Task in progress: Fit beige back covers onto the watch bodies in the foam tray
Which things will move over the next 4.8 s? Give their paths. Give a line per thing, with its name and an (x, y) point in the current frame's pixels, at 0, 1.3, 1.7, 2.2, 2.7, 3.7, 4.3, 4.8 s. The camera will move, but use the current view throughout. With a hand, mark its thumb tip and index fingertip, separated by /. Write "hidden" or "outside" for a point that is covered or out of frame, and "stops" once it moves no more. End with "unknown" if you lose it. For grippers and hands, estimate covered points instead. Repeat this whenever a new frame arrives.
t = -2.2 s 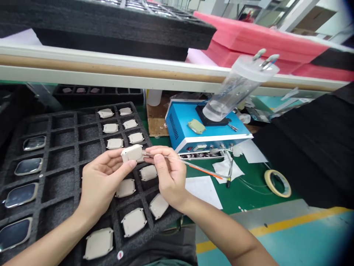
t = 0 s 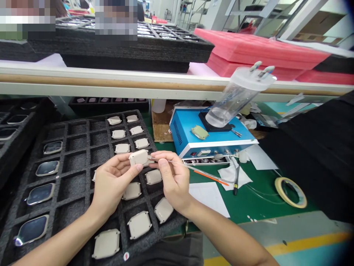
beige smartwatch body: (139, 158) (103, 159) stops
beige smartwatch body: (32, 230) (32, 230) (39, 235) (135, 157) (144, 162) (146, 163) (144, 161) (145, 160)
metal nozzle with air tube: (159, 161) (158, 167) (157, 171) (159, 163) (157, 164) (157, 165) (157, 163) (159, 161)
left hand: (146, 165)/(137, 156) (74, 180)/(77, 171) (29, 253)/(49, 225) (140, 165)/(135, 152) (150, 172)/(147, 157) (150, 172)/(148, 158) (151, 169)/(148, 156) (153, 170)/(146, 155)
right hand: (161, 160)/(154, 160) (161, 167)/(157, 166) (161, 170)/(157, 169) (166, 162)/(159, 162) (162, 167)/(155, 163) (162, 166)/(154, 164) (161, 163)/(153, 163) (161, 162)/(154, 161)

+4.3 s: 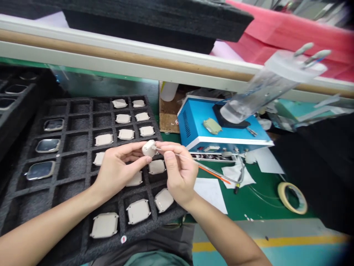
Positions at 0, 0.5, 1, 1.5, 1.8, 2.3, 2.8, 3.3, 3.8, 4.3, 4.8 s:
beige smartwatch body: (149, 149) (150, 147) (150, 147) (150, 149) (149, 148) (149, 148) (148, 147) (137, 136) (102, 124) stops
beige smartwatch body: (40, 171) (40, 171) (40, 171) (40, 171) (40, 171) (40, 171) (40, 171) (40, 171) (40, 171) (72, 158) (149, 148)
metal nozzle with air tube: (164, 151) (166, 150) (166, 151) (163, 152) (164, 151) (165, 151) (164, 151) (166, 154) (160, 157) (158, 162) (163, 151)
left hand: (156, 158)/(153, 144) (158, 158)/(152, 143) (157, 159)/(152, 143) (154, 159)/(154, 144) (155, 157)/(152, 143) (157, 157)/(152, 142) (156, 156)/(151, 142) (126, 138)/(130, 124) (60, 150)/(74, 141) (63, 165)/(78, 149) (150, 155)/(150, 140)
right hand: (169, 153)/(160, 151) (169, 152)/(160, 150) (168, 152)/(160, 150) (168, 152)/(159, 151) (167, 152)/(159, 149) (167, 152)/(159, 149) (167, 151)/(158, 149) (170, 155)/(162, 155) (167, 159)/(160, 157) (165, 162)/(160, 159) (167, 153)/(160, 150)

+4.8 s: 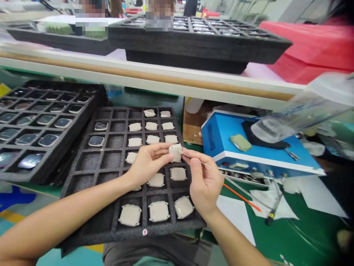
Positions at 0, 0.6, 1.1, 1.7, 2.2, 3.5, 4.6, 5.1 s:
beige smartwatch body: (175, 152) (175, 153) (175, 154) (176, 153) (177, 150) (177, 150) (178, 150) (157, 134)

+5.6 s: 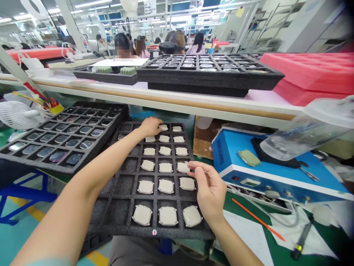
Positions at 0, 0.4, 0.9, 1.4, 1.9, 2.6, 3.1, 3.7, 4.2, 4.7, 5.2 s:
beige smartwatch body: (159, 133) (152, 127) stops
beige smartwatch body: (120, 145) (120, 145) (123, 145) (178, 155) (180, 158) (180, 158) (180, 158) (180, 158) (181, 158) (181, 156) (181, 155)
left hand: (162, 128)/(161, 122) (139, 130)/(144, 122) (122, 148)/(124, 146) (180, 155)/(180, 146) (185, 163)/(182, 152) (186, 164)/(183, 154) (185, 165)/(182, 153) (185, 165)/(183, 153) (186, 166)/(183, 154) (185, 163)/(181, 152) (186, 163)/(181, 152)

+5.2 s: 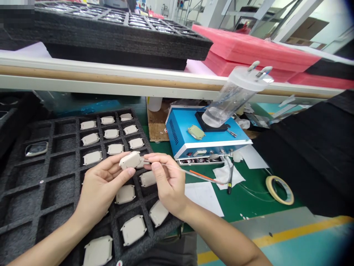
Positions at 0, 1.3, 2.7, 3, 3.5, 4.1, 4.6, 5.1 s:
beige smartwatch body: (130, 160) (130, 160) outside stops
beige smartwatch body: (36, 149) (36, 149) (36, 149) (43, 154) (129, 159) (129, 163) stops
metal nozzle with air tube: (150, 163) (150, 162) (148, 175) (146, 176) (151, 165) stops
left hand: (137, 169)/(131, 153) (136, 169)/(131, 153) (28, 226)/(45, 212) (47, 160)/(55, 152) (135, 162)/(129, 156) (131, 167)/(130, 157) stops
right hand: (154, 163)/(147, 162) (154, 164)/(146, 162) (153, 173)/(148, 171) (151, 174)/(147, 173) (158, 166)/(150, 165) stops

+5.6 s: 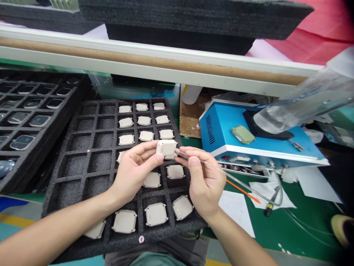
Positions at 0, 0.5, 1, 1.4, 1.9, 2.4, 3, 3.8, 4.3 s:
beige smartwatch body: (166, 149) (169, 145) (172, 144) (172, 144) (172, 144) (172, 143) (172, 144) (162, 150) (92, 212)
left hand: (167, 155)/(163, 143) (166, 151)/(163, 141) (168, 152)/(162, 139) (167, 151)/(162, 140) (167, 150)/(162, 139) (167, 151)/(162, 140) (168, 151)/(162, 140) (162, 153)/(157, 143) (91, 208)/(94, 190)

